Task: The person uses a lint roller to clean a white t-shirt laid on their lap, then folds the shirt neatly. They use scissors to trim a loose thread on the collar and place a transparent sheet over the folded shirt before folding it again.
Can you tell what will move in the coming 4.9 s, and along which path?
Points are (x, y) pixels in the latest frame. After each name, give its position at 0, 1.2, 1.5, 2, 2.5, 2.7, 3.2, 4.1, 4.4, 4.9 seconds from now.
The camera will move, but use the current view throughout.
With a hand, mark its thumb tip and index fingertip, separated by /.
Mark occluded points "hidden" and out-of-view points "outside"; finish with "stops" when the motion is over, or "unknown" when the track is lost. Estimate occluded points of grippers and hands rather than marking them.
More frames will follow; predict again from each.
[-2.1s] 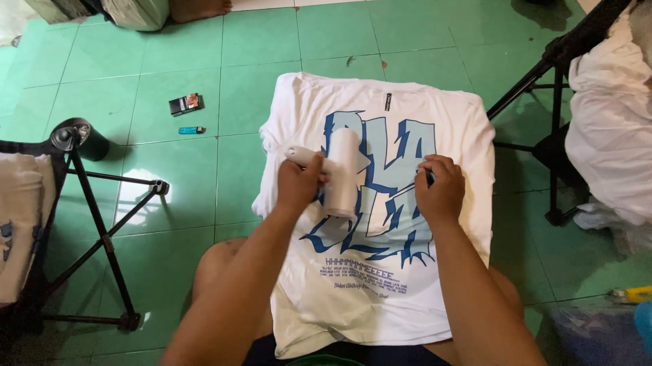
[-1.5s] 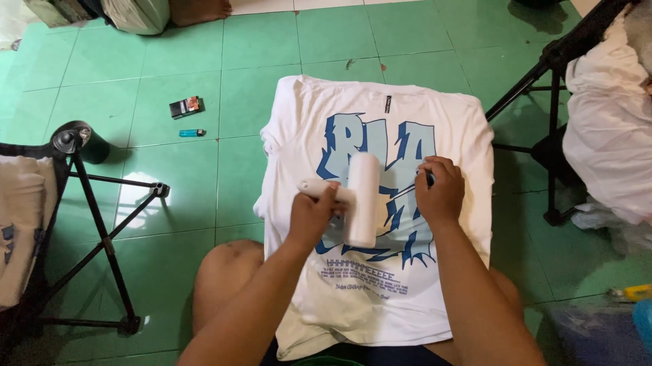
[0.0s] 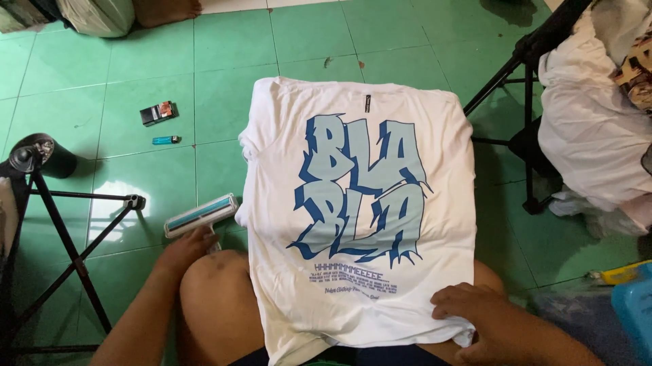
white t-shirt with blue graffiti print: (362, 213) (362, 206) (363, 203) (361, 173) (359, 156) (358, 152) (358, 148) (358, 145) (357, 147) (355, 151)
left hand: (207, 254)/(217, 233) (247, 302)/(256, 299) (229, 307)/(206, 318) (223, 166)/(220, 169) (254, 90)/(253, 94) (255, 99)/(246, 96) (254, 192)/(250, 192) (323, 200)/(330, 192) (353, 212)/(355, 188) (384, 203)/(382, 201)
right hand: (463, 351)/(438, 316) (511, 262)/(494, 252) (517, 264)/(505, 252) (501, 151)/(495, 152) (466, 110)/(468, 111) (457, 107)/(466, 111) (469, 196)/(466, 191) (432, 193)/(430, 193) (417, 199)/(415, 192) (403, 210)/(398, 203)

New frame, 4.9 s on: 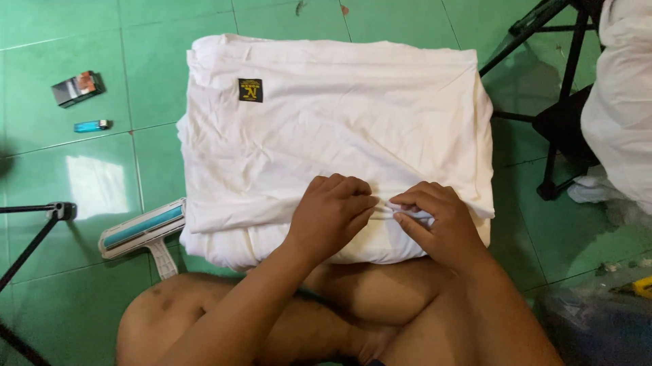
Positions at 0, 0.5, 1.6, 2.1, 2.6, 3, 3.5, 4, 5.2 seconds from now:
white t-shirt with blue graffiti print: (334, 137) (334, 132) (339, 143) (339, 143) (338, 142) (336, 135) (344, 128) (343, 134) (342, 139)
left hand: (373, 209)/(371, 204) (371, 206)/(372, 201) (350, 260)/(347, 247) (298, 253)/(292, 255) (184, 223)/(172, 210) (180, 213)/(181, 209) (265, 108)/(255, 83) (273, 88)/(252, 62) (192, 204)/(197, 197)
right hand: (398, 215)/(392, 205) (396, 207)/(393, 208) (372, 240)/(357, 241) (347, 270)/(334, 258) (483, 187)/(490, 182) (482, 202)/(485, 197) (442, 87)/(451, 62) (419, 93)/(436, 62) (496, 175)/(495, 174)

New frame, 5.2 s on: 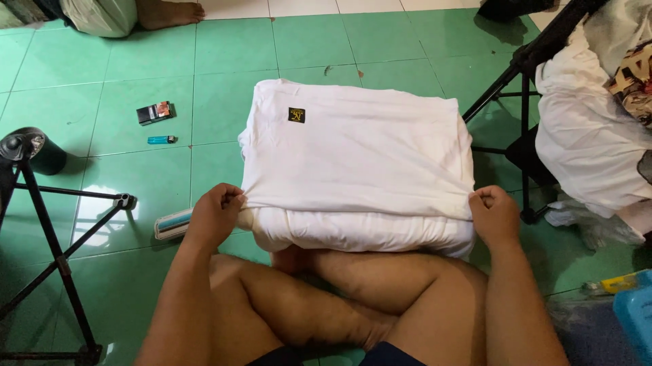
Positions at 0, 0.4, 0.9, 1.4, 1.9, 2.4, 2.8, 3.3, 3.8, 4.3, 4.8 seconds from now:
left hand: (240, 198)/(242, 196) (253, 190)/(247, 190) (254, 192)/(248, 195) (253, 194)/(244, 190) (259, 205)/(272, 191) (257, 198)/(266, 189) (242, 195)/(248, 185) (263, 215)/(256, 203) (312, 191)/(310, 171) stops
right hand: (476, 198)/(476, 199) (456, 150)/(460, 152) (453, 108)/(459, 110) (453, 111)/(454, 101) (458, 223)/(445, 204) (477, 216)/(454, 196) (493, 214)/(478, 191) (462, 204)/(454, 189) (410, 119)/(426, 100) (434, 120)/(453, 103) (430, 125)/(442, 106)

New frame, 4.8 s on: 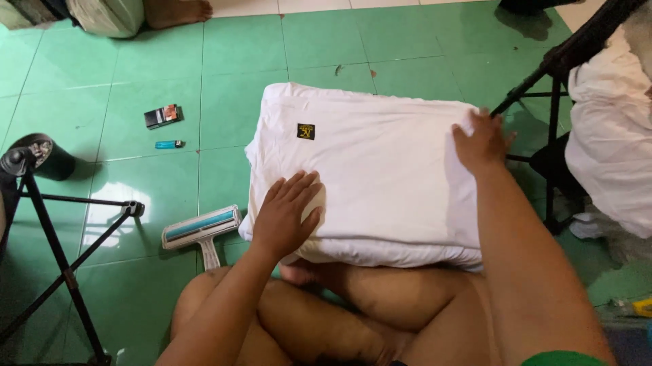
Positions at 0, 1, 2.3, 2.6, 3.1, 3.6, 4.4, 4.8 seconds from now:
white t-shirt with blue graffiti print: (369, 173) (375, 174) (374, 191) (373, 193) (373, 196) (372, 196) (351, 190) (349, 192)
left hand: (319, 209)/(319, 186) (250, 230)/(262, 217) (248, 263)/(258, 245) (250, 260)/(255, 244) (263, 250)/(244, 237) (268, 233)/(252, 229) (335, 225)/(334, 221) (332, 226)/(332, 222)
right hand: (448, 132)/(462, 111) (499, 250)/(491, 235) (509, 271)/(491, 242) (506, 266)/(494, 245) (493, 247)/(504, 236) (473, 240)/(483, 231) (343, 224)/(343, 220) (348, 227)/(338, 208)

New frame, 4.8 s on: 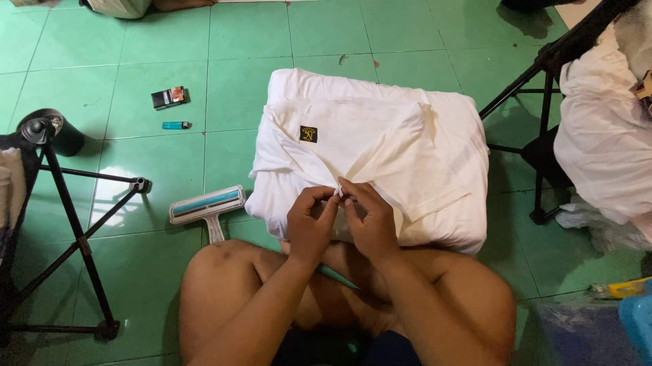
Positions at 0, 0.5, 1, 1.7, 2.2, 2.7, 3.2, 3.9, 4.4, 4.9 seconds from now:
white t-shirt with blue graffiti print: (351, 165) (354, 164) (343, 162) (379, 116) (379, 112) (379, 69) (361, 164) (357, 163) (360, 162) (364, 160)
left hand: (335, 197)/(334, 193) (330, 206)/(321, 196) (315, 203)/(313, 210) (278, 76)/(282, 60) (272, 31)/(272, 28) (272, 123)/(262, 119) (300, 223)/(301, 208) (313, 225)/(299, 209) (308, 225)/(299, 209) (355, 249)/(356, 217)
right hand: (349, 198)/(341, 179) (336, 188)/(336, 187) (360, 142)/(363, 140) (481, 70)/(495, 63) (501, 42)/(510, 35) (474, 105)/(479, 109) (406, 232)/(414, 231) (423, 133)/(430, 134) (454, 163)/(458, 164) (425, 177)/(424, 162)

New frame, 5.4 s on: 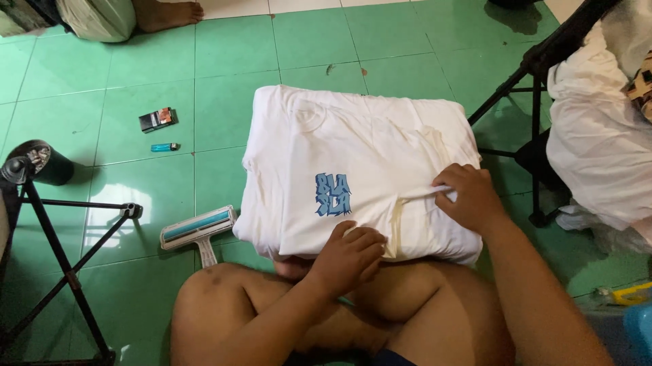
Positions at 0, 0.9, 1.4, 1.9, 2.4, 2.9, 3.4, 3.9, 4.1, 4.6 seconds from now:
left hand: (383, 260)/(382, 252) (327, 172)/(316, 158) stops
right hand: (439, 191)/(438, 186) (432, 144)/(433, 146) (428, 146)/(431, 144) (430, 137)/(442, 127) (443, 129)/(451, 130) (446, 169)/(460, 174) (439, 155)/(440, 155) (436, 184)/(447, 172) (443, 182)/(451, 171) (451, 188)/(455, 179)

